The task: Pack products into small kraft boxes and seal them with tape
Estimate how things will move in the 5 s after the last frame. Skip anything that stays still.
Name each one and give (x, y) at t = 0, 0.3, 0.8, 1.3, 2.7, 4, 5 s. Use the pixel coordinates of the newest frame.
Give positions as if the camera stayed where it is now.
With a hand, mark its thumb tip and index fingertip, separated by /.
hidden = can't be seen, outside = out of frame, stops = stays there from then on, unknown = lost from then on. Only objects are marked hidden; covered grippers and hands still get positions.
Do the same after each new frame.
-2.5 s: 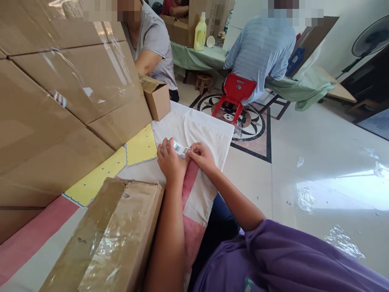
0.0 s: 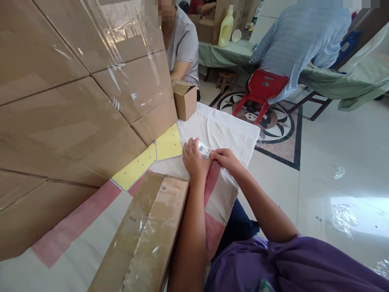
left hand: (210, 152)/(197, 139) (210, 151)/(197, 139) (210, 152)/(198, 139) (206, 152)/(198, 139) (205, 152)/(199, 139) (199, 213)/(207, 209) (150, 212)/(152, 223)
right hand: (211, 155)/(212, 159) (210, 150)/(214, 156) (210, 154)/(213, 161) (213, 153)/(213, 161) (212, 157)/(216, 160) (209, 192)/(212, 197) (169, 185)/(151, 195)

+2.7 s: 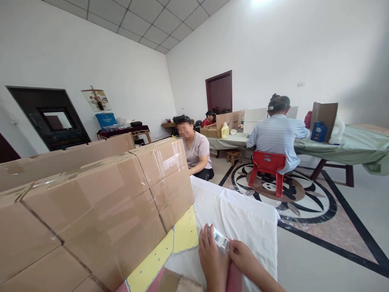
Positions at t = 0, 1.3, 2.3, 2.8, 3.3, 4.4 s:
taped kraft box: (175, 284) (175, 284) outside outside outside outside
left hand: (220, 241)/(212, 225) outside outside outside outside outside
right hand: (227, 249)/(233, 255) outside (182, 291)/outside outside outside outside

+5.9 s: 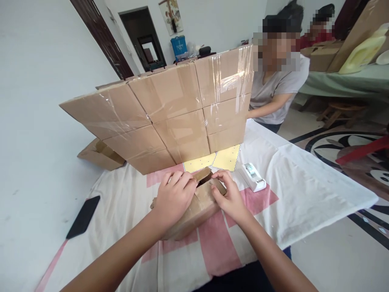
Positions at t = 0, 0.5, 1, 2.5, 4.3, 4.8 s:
taped kraft box: (191, 207) (190, 210) (189, 213) (188, 214) (301, 232) (284, 143)
left hand: (192, 183)/(193, 185) (195, 189)/(195, 188) (196, 186)/(198, 192) (202, 207)/(200, 195) unknown
right hand: (214, 186)/(211, 178) (213, 186)/(211, 176) (214, 189)/(213, 178) (214, 190)/(216, 184) (373, 280)/outside (280, 150)/(315, 140)

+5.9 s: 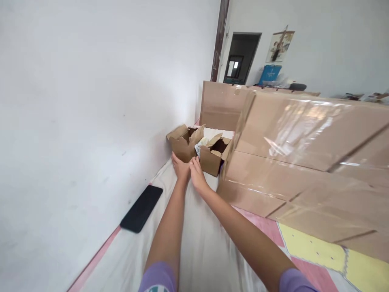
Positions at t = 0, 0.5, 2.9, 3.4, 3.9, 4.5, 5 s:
kraft box with printed flap: (184, 144) (184, 142) outside outside hidden outside outside
flat plastic product packets: (200, 147) (202, 144) hidden outside outside hidden hidden
left hand: (193, 159)/(174, 152) (192, 159)/(172, 151) outside/(295, 270) outside/(298, 273) unknown
right hand: (190, 161)/(192, 156) (197, 154)/(205, 145) unknown

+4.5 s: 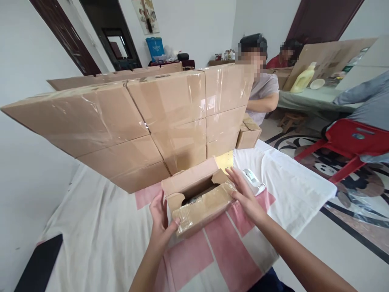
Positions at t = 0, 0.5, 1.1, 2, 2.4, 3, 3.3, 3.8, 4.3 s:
kraft box with printed flap: (198, 199) (206, 196) (214, 192) (229, 182) stops
left hand: (176, 213)/(163, 195) (190, 224)/(190, 198) (212, 208)/(208, 188) (260, 214)/(266, 203) (262, 194)/(248, 176) (262, 194)/(250, 177) (262, 193)/(250, 177) (258, 194)/(250, 178) (264, 197)/(259, 183)
right hand: (232, 191)/(232, 169) (261, 180)/(258, 172) (258, 180)/(260, 187) (258, 180)/(266, 187) (261, 184)/(264, 189) (265, 188)/(270, 196) (267, 188)/(269, 195) (268, 194)/(273, 197) (265, 197)/(271, 202)

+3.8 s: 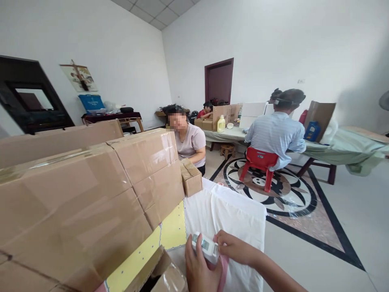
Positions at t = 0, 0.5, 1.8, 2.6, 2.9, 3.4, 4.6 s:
left hand: (213, 253)/(200, 236) (216, 258)/(207, 241) (210, 257)/(216, 253) (211, 254)/(214, 253) (210, 256)/(206, 242) (213, 253)/(199, 238) (214, 257)/(205, 237)
right hand: (218, 252)/(223, 252) (217, 258)/(224, 261) (218, 252)/(223, 257) stops

